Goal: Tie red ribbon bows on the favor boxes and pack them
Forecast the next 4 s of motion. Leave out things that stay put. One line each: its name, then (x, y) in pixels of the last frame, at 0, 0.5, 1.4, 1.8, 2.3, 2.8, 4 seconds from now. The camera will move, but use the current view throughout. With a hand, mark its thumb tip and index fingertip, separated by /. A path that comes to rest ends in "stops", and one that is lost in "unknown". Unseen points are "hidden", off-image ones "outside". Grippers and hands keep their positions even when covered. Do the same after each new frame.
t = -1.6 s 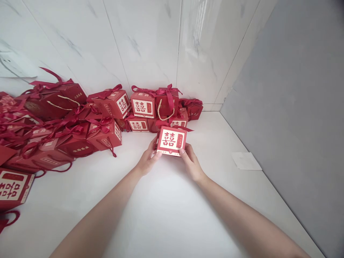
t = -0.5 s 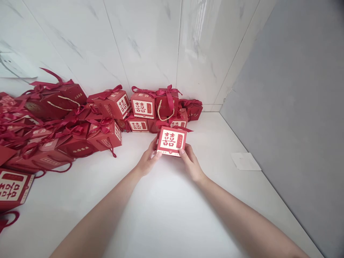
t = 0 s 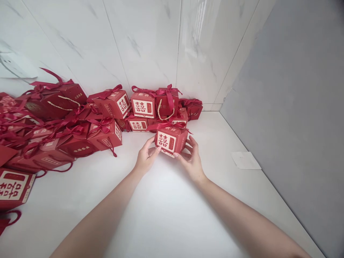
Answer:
red double-happiness favor box with ribbon bow: (171, 140) (168, 139) (171, 141) (160, 146) (165, 146) (150, 136) (154, 141)
left hand: (161, 148)/(157, 136) (156, 147)/(158, 135) (162, 152)/(158, 134) (151, 146)/(159, 144) (147, 151)/(166, 153) (134, 141)/(161, 143) (135, 149)/(165, 150)
right hand: (176, 153)/(188, 136) (180, 152)/(182, 137) (172, 159)/(190, 136) (169, 165)/(175, 142) (170, 165)/(188, 140) (176, 159)/(184, 140) (179, 157)/(175, 153)

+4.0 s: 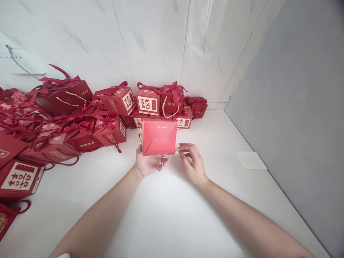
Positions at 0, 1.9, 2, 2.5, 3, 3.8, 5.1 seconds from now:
red double-happiness favor box with ribbon bow: (159, 137) (177, 146) (178, 144) (186, 141) (185, 148) (173, 138) (186, 153)
left hand: (140, 144)/(169, 146) (177, 162)/(169, 140) (178, 160)/(170, 140) (176, 162)/(174, 143) (179, 163)/(176, 143) (175, 155)/(161, 136) (176, 162)/(172, 139)

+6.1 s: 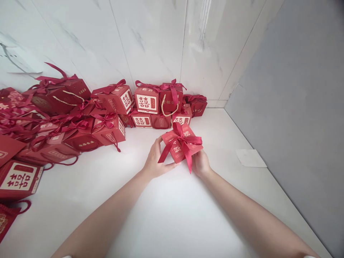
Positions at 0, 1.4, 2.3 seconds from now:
red double-happiness favor box with ribbon bow: (182, 143) (181, 139) (168, 159)
left hand: (179, 163)/(167, 136) (165, 150)/(168, 139) (164, 137)/(160, 125)
right hand: (192, 140)/(185, 138) (191, 139)/(183, 138) (196, 140)/(190, 145)

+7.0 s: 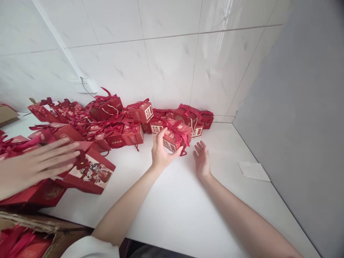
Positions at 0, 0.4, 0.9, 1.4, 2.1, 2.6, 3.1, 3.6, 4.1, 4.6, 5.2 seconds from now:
red double-happiness favor box with ribbon bow: (176, 136) (181, 160) (177, 155) (172, 152) (215, 189) stops
red gift box with wedding couple illustration: (87, 169) (87, 169) (87, 169) (87, 169) (93, 169) (125, 164) (156, 159) (186, 155) (187, 149) (193, 145) (224, 143)
left hand: (180, 146)/(166, 128) (176, 160)/(170, 141) (170, 151)/(174, 148) (158, 144)/(163, 141) (98, 154)/(66, 147) unknown
right hand: (206, 146)/(200, 141) (200, 151)/(191, 142) (186, 153)/(192, 144) (198, 148)/(192, 148) (195, 149)/(191, 150) (191, 150)/(190, 150) (197, 145)/(194, 146) (204, 162)/(201, 127) (197, 157)/(209, 124) (198, 149)/(222, 119) (223, 143)/(263, 129)

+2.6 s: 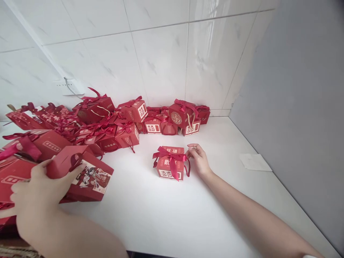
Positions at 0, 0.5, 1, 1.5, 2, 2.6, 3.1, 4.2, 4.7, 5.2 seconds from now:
red double-happiness favor box with ribbon bow: (171, 163) (171, 163) (171, 163) (171, 163) (171, 163) (171, 163) (171, 163) (171, 163) (200, 156) (196, 157)
red gift box with wedding couple illustration: (118, 169) (153, 161) (186, 152) (186, 146) (192, 141) (223, 137) (215, 116) (217, 118) stops
right hand: (190, 148)/(189, 147) (196, 142)/(193, 143) (205, 159)/(199, 121) (197, 154)/(206, 118) (198, 146)/(220, 112) (222, 137)/(263, 119) (207, 122)/(235, 116) (228, 137)/(219, 126) (219, 158)/(204, 144) (137, 197)/(141, 148)

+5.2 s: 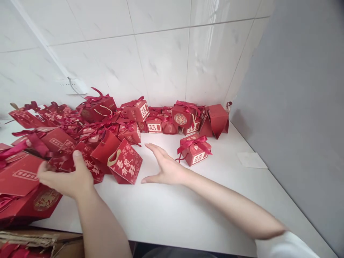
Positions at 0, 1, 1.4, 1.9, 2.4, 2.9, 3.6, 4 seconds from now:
red floral triangular box with gold handle: (125, 163) (171, 159) (183, 157) (189, 159) (183, 146) (177, 131) (172, 127) (173, 129)
red triangular box with plain side: (105, 150) (172, 128) (180, 129) (178, 131) (160, 130) (160, 134) (158, 133) (158, 133)
red floral triangular box: hidden (157, 132) (149, 128) stops
dark red box with gold emblem and rope handle: (184, 115) (184, 115) (184, 115) (184, 115) (184, 115) (182, 111) (181, 110) (181, 109)
left hand: (79, 159)/(42, 162) (159, 139)/(155, 134) (152, 137)/(140, 131) (177, 143)/(168, 129) (164, 141)/(149, 129) (181, 150)/(188, 141) (180, 147)/(179, 133) (186, 149)/(183, 139)
right hand: (141, 189)/(144, 144) (177, 150)/(180, 145) (191, 148)/(193, 152) (190, 145)/(192, 152) (182, 130)/(183, 137) (185, 122)/(187, 122) (190, 121)/(189, 117) (207, 136)/(204, 130)

